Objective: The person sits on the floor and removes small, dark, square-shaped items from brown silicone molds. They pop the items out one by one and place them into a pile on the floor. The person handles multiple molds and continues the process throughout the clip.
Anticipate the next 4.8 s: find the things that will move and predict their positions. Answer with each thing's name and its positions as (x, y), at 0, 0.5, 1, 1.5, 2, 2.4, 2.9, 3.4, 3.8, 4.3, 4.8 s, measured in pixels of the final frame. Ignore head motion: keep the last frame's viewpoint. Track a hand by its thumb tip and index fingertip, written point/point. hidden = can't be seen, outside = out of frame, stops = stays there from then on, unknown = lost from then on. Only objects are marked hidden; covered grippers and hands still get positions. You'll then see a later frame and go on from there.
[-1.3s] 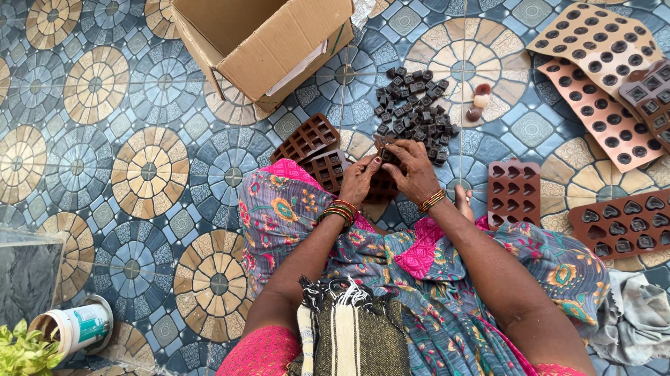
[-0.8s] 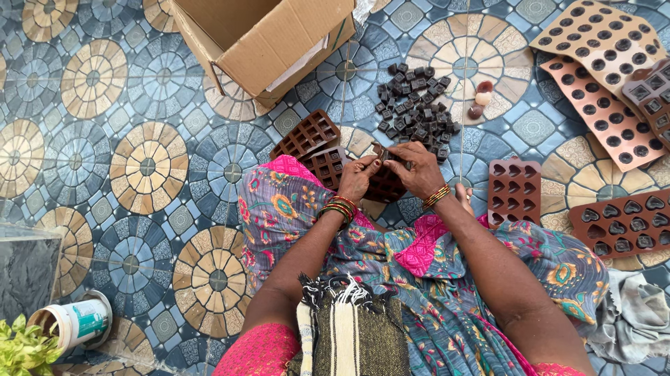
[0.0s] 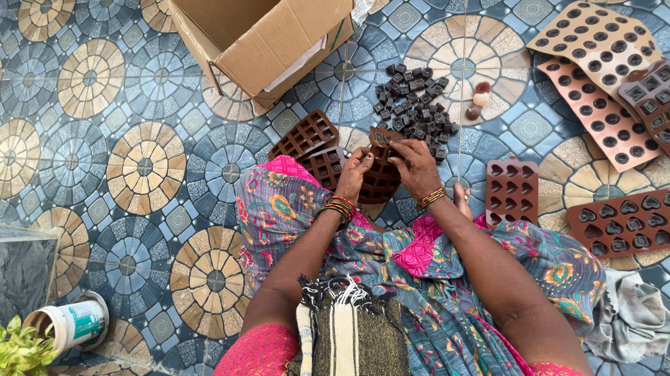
small dark square piece: hidden hidden (391, 150) (392, 156) (386, 156) (415, 142) hidden hidden hidden hidden hidden
small dark square piece: hidden hidden (386, 135) (390, 140) (387, 142) (389, 143) (398, 154) (398, 158) (398, 153) (407, 151) hidden
left hand: (371, 155)/(377, 156) (377, 160)/(373, 157) (369, 154)/(365, 145) (383, 160)/(376, 152) (378, 162)/(372, 156) (381, 165)/(370, 151) (381, 170)/(381, 158) (380, 173)/(379, 161) (378, 170)/(380, 160) (380, 169)/(376, 155) (381, 161)/(381, 149)
right hand: (390, 162)/(392, 144) (388, 159)/(390, 147) (415, 142)/(419, 127) (393, 159)/(396, 147) (386, 164)/(392, 149) (412, 145)/(413, 135) (394, 163)/(397, 145) (403, 150)/(400, 148) (393, 164)/(398, 151) (408, 147)/(406, 143) (389, 161)/(389, 146)

